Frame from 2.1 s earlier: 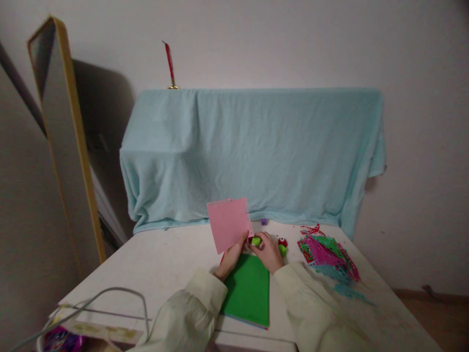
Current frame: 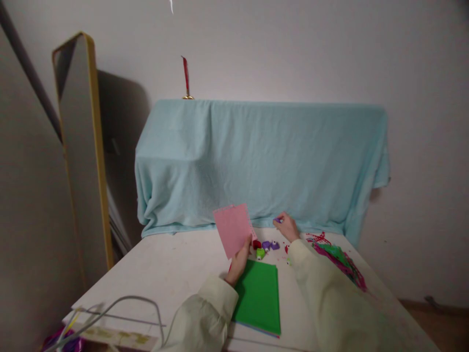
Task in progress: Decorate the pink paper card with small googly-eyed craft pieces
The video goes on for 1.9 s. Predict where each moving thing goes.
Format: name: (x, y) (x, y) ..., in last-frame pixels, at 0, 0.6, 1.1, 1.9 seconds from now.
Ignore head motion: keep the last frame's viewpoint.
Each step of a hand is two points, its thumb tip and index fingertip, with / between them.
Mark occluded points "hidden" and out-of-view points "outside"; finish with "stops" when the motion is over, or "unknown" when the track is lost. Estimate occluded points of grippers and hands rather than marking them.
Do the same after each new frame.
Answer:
purple googly-eyed craft punch: (279, 220) (277, 234) (271, 238) (270, 239)
right hand: (274, 222)/(276, 220) (274, 237)/(273, 231) (269, 241)/(268, 233) (271, 240)/(269, 237)

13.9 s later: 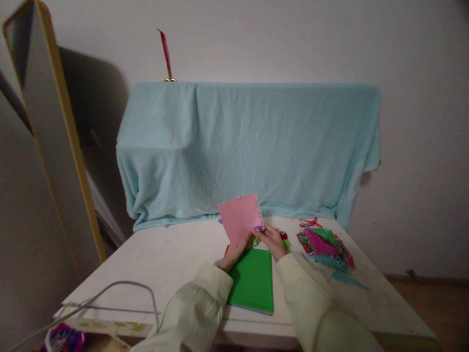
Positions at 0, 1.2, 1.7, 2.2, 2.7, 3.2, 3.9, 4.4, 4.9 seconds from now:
right hand: (256, 232)/(256, 228) (258, 230)/(257, 228) (256, 232)/(256, 228) (257, 231)/(257, 228) (256, 231)/(257, 228) (257, 230)/(257, 229) (257, 230)/(257, 227) (260, 229)/(259, 227) (270, 223)/(264, 221)

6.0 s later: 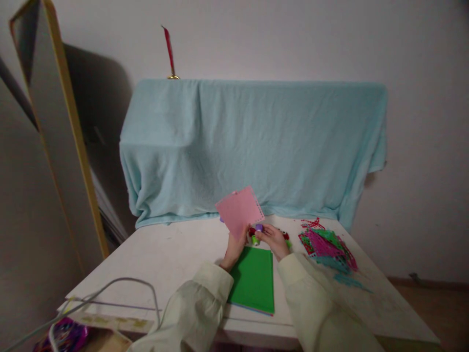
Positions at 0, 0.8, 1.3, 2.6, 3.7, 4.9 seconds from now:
pink paper card: (239, 210) (246, 214) (247, 214) (249, 214) (250, 215) (239, 211)

